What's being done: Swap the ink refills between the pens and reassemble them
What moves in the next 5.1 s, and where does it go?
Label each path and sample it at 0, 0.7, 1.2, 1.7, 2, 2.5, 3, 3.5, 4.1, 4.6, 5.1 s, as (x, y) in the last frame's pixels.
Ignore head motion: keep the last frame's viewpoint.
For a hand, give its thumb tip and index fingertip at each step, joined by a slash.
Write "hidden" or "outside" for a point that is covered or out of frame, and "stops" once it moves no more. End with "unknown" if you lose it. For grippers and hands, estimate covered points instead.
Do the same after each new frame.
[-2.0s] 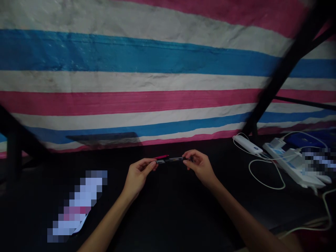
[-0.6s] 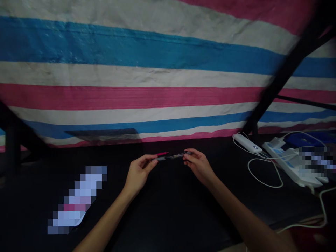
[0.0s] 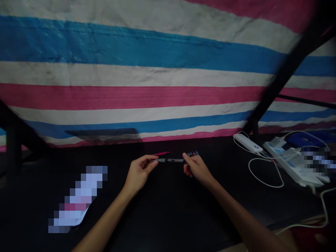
grey and clear pen: (171, 160) (170, 159) (169, 160) (169, 160) (169, 160) (169, 161) (169, 163) (173, 166) (174, 165) (194, 160) (202, 168)
left hand: (158, 162)/(158, 158) (157, 161)/(157, 157) (157, 161)/(157, 156) (156, 160)/(157, 156) (156, 160)/(156, 156) (155, 159)/(156, 158) (156, 161)/(156, 159) (158, 165)/(161, 163) (159, 168)/(165, 169) (174, 180)/(178, 177) (168, 174)/(170, 176)
right hand: (183, 154)/(183, 171) (180, 162)/(181, 155) (180, 162)/(180, 159) (180, 162)/(179, 163) (179, 164)/(178, 157) (178, 166)/(177, 159) (179, 163)/(179, 169) (181, 161)/(186, 172) (185, 160)/(191, 171) (201, 144)/(196, 145) (208, 144)/(210, 155)

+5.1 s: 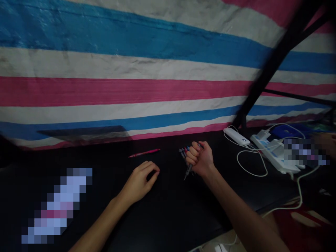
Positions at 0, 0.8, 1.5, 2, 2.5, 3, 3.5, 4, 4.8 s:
grey and clear pen: (191, 165) (194, 162) (197, 150) (199, 159) (196, 160) (196, 160) (196, 160) hidden hidden
pink pen: (145, 153) (145, 153) (145, 153) (146, 153) (145, 157) (140, 148) (142, 164) (154, 156) (158, 161)
left hand: (158, 172)/(161, 174) (155, 170)/(157, 172) (146, 165)/(148, 156) (143, 164)/(144, 156) (139, 164)/(142, 160) (141, 161)/(141, 159) (160, 171)/(154, 167) (146, 159)/(143, 154) (149, 164)/(149, 159)
right hand: (198, 140)/(200, 151) (203, 139)/(204, 149) (201, 138)/(195, 139) (195, 151)/(195, 151) (192, 148)/(192, 146) (182, 150)/(180, 150) (162, 170)/(161, 175) (171, 159)/(169, 156) (171, 159)/(172, 165)

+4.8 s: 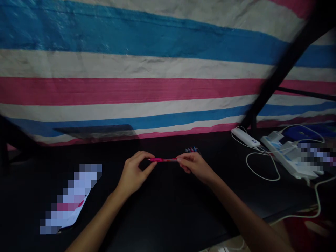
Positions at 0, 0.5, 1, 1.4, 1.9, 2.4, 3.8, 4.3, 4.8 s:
pink pen: (165, 160) (165, 167) (165, 167) (164, 164) (166, 160) (166, 156) (168, 157) (165, 151) (166, 151)
left hand: (156, 162)/(156, 158) (159, 168)/(155, 169) (162, 170)/(156, 170) (161, 168)/(159, 172) (152, 162)/(155, 166) (154, 158)/(153, 155) (156, 160)/(156, 157) (150, 156)/(149, 152) (148, 155)/(148, 151)
right hand: (178, 159)/(179, 164) (175, 162)/(180, 172) (176, 163)/(172, 164) (176, 162)/(171, 160) (179, 159)/(177, 155) (179, 158)/(180, 154) (180, 156)/(181, 148) (188, 148)/(189, 144) (189, 148)/(189, 144)

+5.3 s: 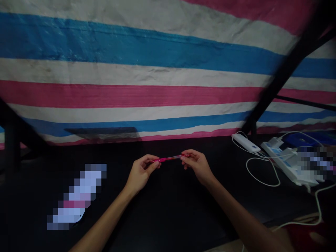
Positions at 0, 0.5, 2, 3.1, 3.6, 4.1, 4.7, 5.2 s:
pink pen: (170, 159) (170, 159) (169, 160) (173, 160) (174, 161) (175, 160) (175, 164) (175, 164)
left hand: (159, 163)/(159, 160) (159, 162)/(159, 159) (159, 162)/(159, 159) (161, 165)/(161, 173) (160, 167)/(163, 170) (163, 168)/(166, 166) (170, 169)/(170, 179) (171, 170)/(169, 179)
right hand: (182, 158)/(182, 155) (180, 164)/(180, 154) (181, 160)/(180, 157) (185, 158)/(183, 154) (186, 154)/(186, 159) (188, 152)/(187, 155) (185, 155)/(181, 155) (185, 155)/(182, 156)

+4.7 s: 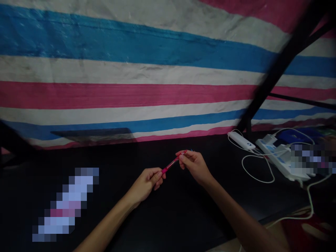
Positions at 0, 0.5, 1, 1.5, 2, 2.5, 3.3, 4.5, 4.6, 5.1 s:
pink pen: (171, 165) (171, 165) (173, 163) (180, 164) (173, 164) (176, 162) (208, 158) (202, 161) (202, 161) (197, 155)
bunch of assorted pens: hidden hidden hidden hidden hidden hidden (195, 163) (195, 163) (195, 163) (191, 156)
left hand: (165, 171)/(166, 180) (166, 171)/(165, 181) (168, 172)/(171, 180) (154, 162)/(155, 165) (154, 164)/(155, 168) (153, 164)/(154, 168) (156, 167)/(157, 170) (128, 159)/(120, 167) (129, 160)/(122, 168) (134, 160)/(128, 168)
right hand: (180, 155)/(176, 155) (180, 156)/(177, 156) (182, 153)/(179, 153) (191, 137)/(183, 148) (178, 137)/(180, 150) (179, 138)/(182, 148) (201, 149)/(199, 147) (206, 148)/(211, 155) (205, 148)/(208, 155) (185, 161)/(195, 152)

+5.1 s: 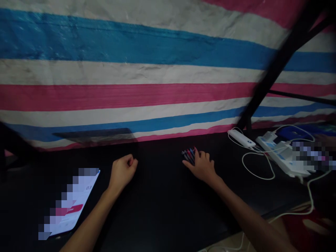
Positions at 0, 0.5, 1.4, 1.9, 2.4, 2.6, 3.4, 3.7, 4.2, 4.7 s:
pink pen: (197, 154) (164, 152) (158, 150) stops
grey and clear pen: (188, 160) (164, 162) (160, 165) (158, 164) (159, 163) (159, 163) (154, 159) (149, 167) (158, 159) (160, 156)
bunch of assorted pens: (192, 155) (161, 157) (158, 156) stops
left hand: (136, 160)/(130, 168) (140, 161)/(135, 168) (146, 168)/(147, 165) (149, 170)/(149, 168) (150, 168)/(149, 168) (151, 167)/(150, 166) (168, 174)/(167, 173) (167, 174)/(165, 171) (152, 161)/(152, 157) (150, 161)/(149, 157)
right hand: (186, 160)/(195, 151) (164, 164)/(162, 152) (174, 150)/(172, 146) (183, 150)/(182, 153) (178, 157)/(176, 157) (178, 157)/(176, 158) (163, 168)/(158, 165) (162, 172)/(158, 166) (170, 159)/(169, 158) (178, 149)/(173, 152)

